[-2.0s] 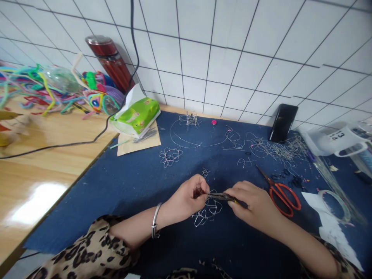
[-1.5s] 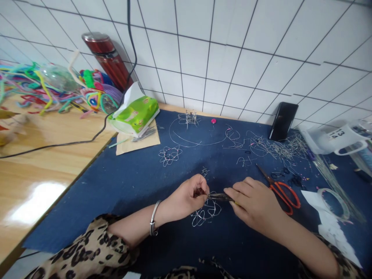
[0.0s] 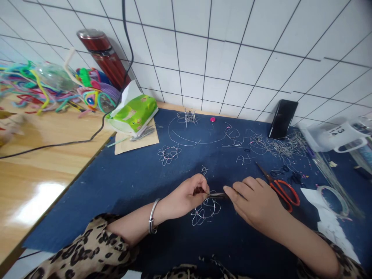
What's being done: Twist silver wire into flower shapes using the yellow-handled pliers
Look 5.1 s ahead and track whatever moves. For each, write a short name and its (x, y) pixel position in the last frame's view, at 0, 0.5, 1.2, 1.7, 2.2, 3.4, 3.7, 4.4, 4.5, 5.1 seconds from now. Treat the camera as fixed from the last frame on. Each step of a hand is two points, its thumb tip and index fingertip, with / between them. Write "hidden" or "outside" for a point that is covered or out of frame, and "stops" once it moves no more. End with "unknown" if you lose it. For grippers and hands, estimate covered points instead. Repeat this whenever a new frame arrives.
right hand: (235, 198)/(225, 189) (238, 200)/(225, 189) (235, 199)/(225, 189) (234, 198)/(225, 189) (235, 199)/(224, 188) (232, 200)/(225, 200) (231, 199)/(224, 200) (233, 197)/(224, 189) stops

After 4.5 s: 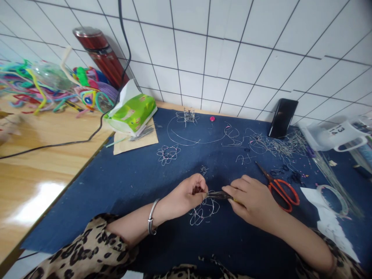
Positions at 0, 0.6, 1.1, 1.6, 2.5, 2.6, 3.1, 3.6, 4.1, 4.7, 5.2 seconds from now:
left hand: (207, 196)/(205, 191) (207, 194)/(204, 190) (207, 194)/(203, 189) (205, 193)/(202, 188) (208, 190)/(202, 187) stops

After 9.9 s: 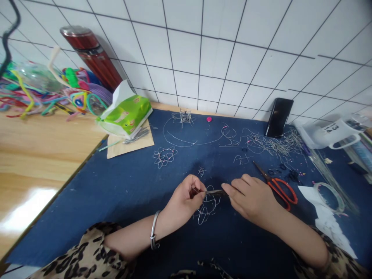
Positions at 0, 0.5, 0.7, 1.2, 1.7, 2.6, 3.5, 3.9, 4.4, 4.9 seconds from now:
yellow-handled pliers: (221, 192) (221, 193) (222, 193) (222, 193) (225, 191) (231, 193) (228, 193) (227, 193) (230, 188) (224, 193)
large looped silver wire flower: (206, 205) (207, 206) (206, 207) (207, 207) (206, 209) (205, 205) (206, 210) (205, 211) (209, 210) (210, 212)
left hand: (204, 193)/(200, 191) (204, 194)/(201, 191) (204, 195)/(201, 192) (206, 194)/(201, 192) (206, 195)/(206, 193) (206, 194)/(205, 192) (208, 200)/(206, 195) (208, 197)/(208, 194) (209, 192)/(207, 193) (211, 194)/(209, 197)
right hand: (232, 195)/(223, 186) (232, 195)/(223, 187) (232, 195)/(224, 187) (232, 194)/(224, 187) (231, 193)/(223, 188) (236, 196)/(228, 191) (233, 196)/(226, 193) (233, 195)/(226, 191) (223, 198)/(225, 194) (220, 202)/(217, 198)

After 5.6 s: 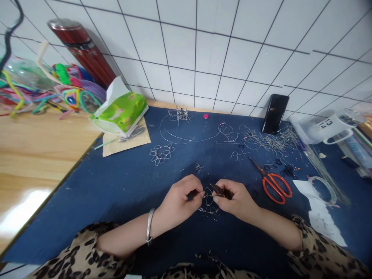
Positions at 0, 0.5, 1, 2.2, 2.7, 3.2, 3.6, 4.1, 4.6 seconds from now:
yellow-handled pliers: (221, 191) (221, 195) (221, 196) (226, 189) (224, 189) (225, 185) (222, 189) (222, 191) (223, 192)
large looped silver wire flower: (208, 203) (209, 205) (209, 209) (212, 206) (203, 205) (200, 200) stops
left hand: (200, 193)/(202, 198) (197, 197)/(201, 202) (201, 198)/(202, 203) (202, 196)/(205, 200) (204, 190)/(206, 195) (201, 186)/(201, 191) (203, 185)/(202, 192) stops
right hand: (216, 199)/(217, 199) (216, 202)/(219, 202) (216, 202)/(219, 202) (219, 197)/(220, 195) (219, 195)/(220, 196) (228, 189)/(220, 179) (228, 192)/(221, 183) (228, 194)/(221, 185) (228, 195)/(222, 187)

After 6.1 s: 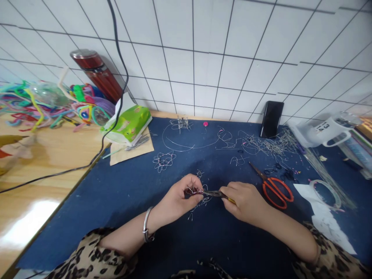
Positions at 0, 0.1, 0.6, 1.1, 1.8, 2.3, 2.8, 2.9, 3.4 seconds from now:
right hand: (225, 197)/(221, 195) (225, 197)/(220, 195) (223, 196)/(219, 190) stops

